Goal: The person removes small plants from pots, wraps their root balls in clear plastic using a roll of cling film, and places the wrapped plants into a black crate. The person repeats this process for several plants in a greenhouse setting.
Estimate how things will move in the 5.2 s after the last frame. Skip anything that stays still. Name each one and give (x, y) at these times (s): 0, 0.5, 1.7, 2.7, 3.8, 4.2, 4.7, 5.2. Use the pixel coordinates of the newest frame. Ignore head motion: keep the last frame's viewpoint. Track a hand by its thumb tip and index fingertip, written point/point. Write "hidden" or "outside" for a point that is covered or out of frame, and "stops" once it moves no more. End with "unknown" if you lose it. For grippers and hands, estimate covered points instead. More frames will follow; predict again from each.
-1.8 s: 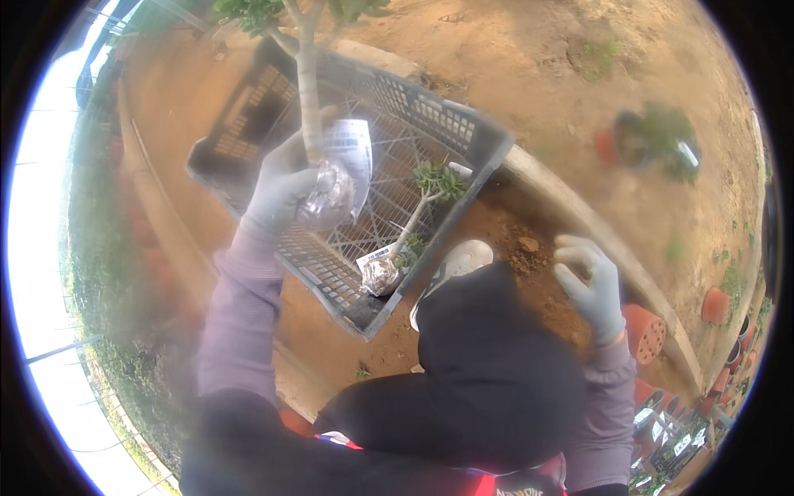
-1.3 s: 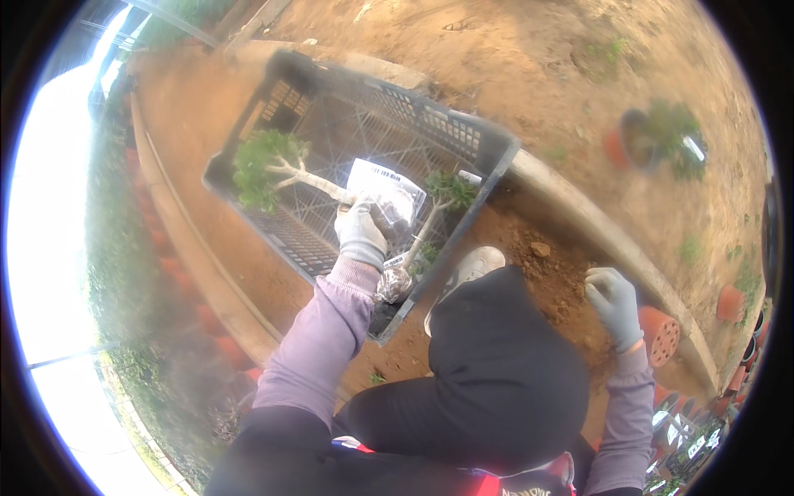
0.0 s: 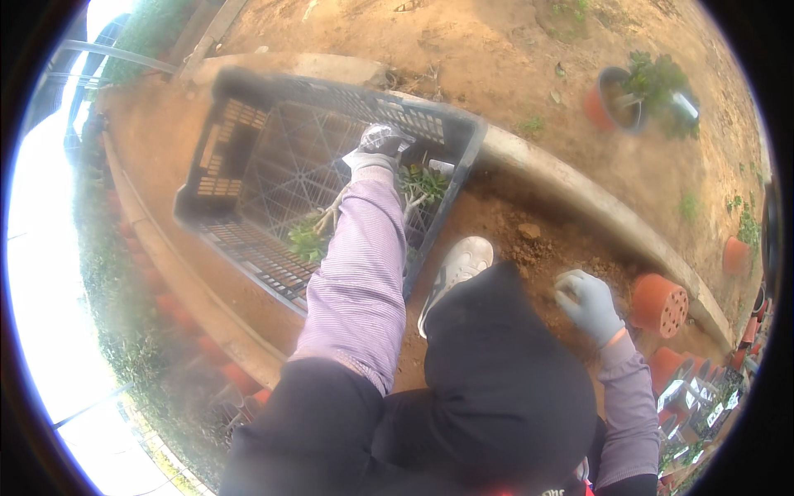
small tree with plastic-wrapped root ball: (337, 205) (353, 188) (361, 192) hidden hidden hidden (415, 184) (415, 184)
small tree with white tag and twist tie: hidden hidden hidden (691, 377) (685, 361) (647, 338) (609, 306) (601, 301)
orange plastic pot: hidden hidden hidden (667, 371) (659, 352) (612, 346) (604, 349) (601, 346)
green leafy sprig: hidden hidden hidden hidden (659, 354) (614, 346) (599, 349) (641, 348)
left hand: (379, 133)/(371, 136) (342, 158)/(343, 158) (364, 202)/(359, 192) (633, 401)/(651, 389) (559, 363)/(569, 346) (598, 347)/(608, 329) (605, 320)/(606, 311) (600, 321)/(604, 311)
right hand: (559, 294)/(561, 291) (570, 293)/(571, 287) (569, 301)/(570, 296) (645, 363)/(633, 355) (643, 358)/(644, 349) (600, 366)/(604, 360) (605, 362)/(625, 351) (642, 367)/(647, 359)

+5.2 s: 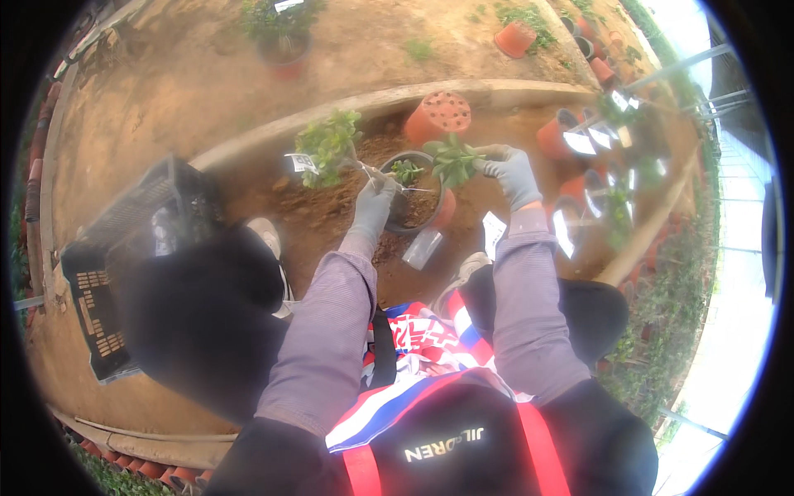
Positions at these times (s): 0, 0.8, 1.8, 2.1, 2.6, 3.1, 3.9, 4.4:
small tree with white tag and twist tie: (357, 166) (355, 167) (330, 166) (319, 175) (316, 179) (299, 184) (299, 171) (316, 177)
orange plastic pot: (416, 195) (410, 197) (400, 212) (391, 220) (386, 222) (379, 217) (378, 194) (383, 168)
green leafy sprig: (453, 159) (468, 189) stops
tiny green sprig: (406, 172) (405, 173) (500, 201) stops
left hand: (395, 182)/(395, 174) (394, 185)/(395, 177) (383, 195)/(370, 188) (376, 209)/(362, 208) (370, 211)/(354, 194) (354, 212)/(343, 198) (349, 200)/(347, 190) (377, 154)/(393, 144)
right hand: (475, 169)/(474, 160) (421, 173)/(421, 164) (437, 200)/(422, 206) (430, 218)/(422, 234) (431, 216)/(420, 228) (423, 203)/(412, 211) (404, 174)/(420, 174) (400, 182)/(444, 116)

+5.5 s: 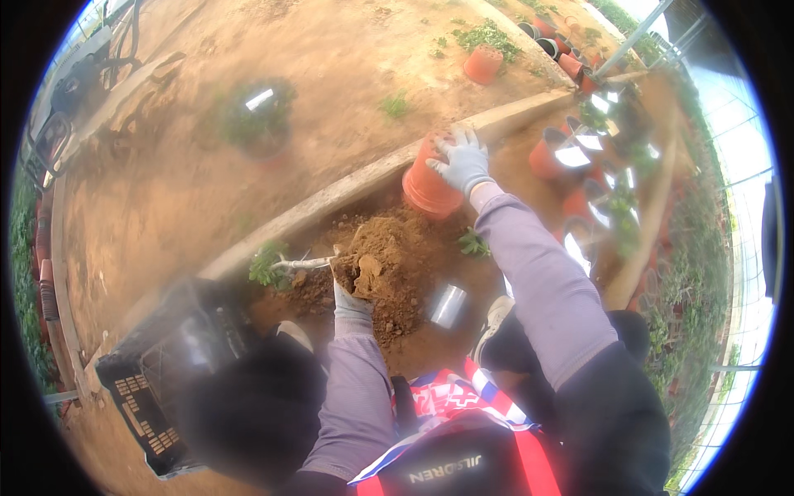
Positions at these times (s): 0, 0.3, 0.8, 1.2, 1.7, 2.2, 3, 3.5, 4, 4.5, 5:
small tree with white tag and twist tie: (305, 264) (306, 257) (311, 227) (326, 199) (314, 201) (304, 203) (318, 206) (320, 202) (313, 193) (307, 198) (320, 198)
left hand: (335, 249)/(361, 236) (341, 244)/(366, 232) (361, 233)/(368, 225) (381, 252)/(380, 236) (358, 249)/(361, 239) (362, 236)/(364, 238) (371, 249)/(368, 236) (366, 231)/(364, 225) (365, 243)/(367, 233) (367, 237)/(359, 230) (374, 249)/(369, 239)
right hand: (431, 165)/(443, 134) (394, 227)/(403, 191) (417, 254)/(402, 232) (435, 246)/(397, 247) (369, 274)/(394, 228) (402, 267)/(414, 218) (387, 265)/(400, 238) (388, 282)/(396, 229) (372, 278)/(390, 243) (413, 236)/(416, 224) (411, 228)/(412, 222)

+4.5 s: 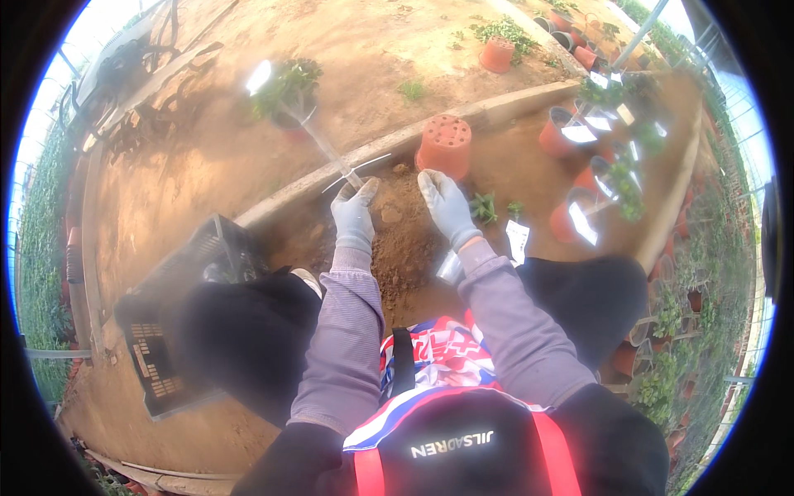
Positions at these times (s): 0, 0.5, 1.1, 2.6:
small tree with white tag and twist tie: (325, 146) (336, 147) (352, 161) (369, 166)
left hand: (374, 181)/(368, 176) (380, 192)/(376, 184) (383, 206)/(379, 198) (400, 210)/(393, 205)
right hand: (413, 179)/(419, 175) (417, 182)/(421, 182) (456, 249)/(451, 247) (450, 260)/(448, 260)

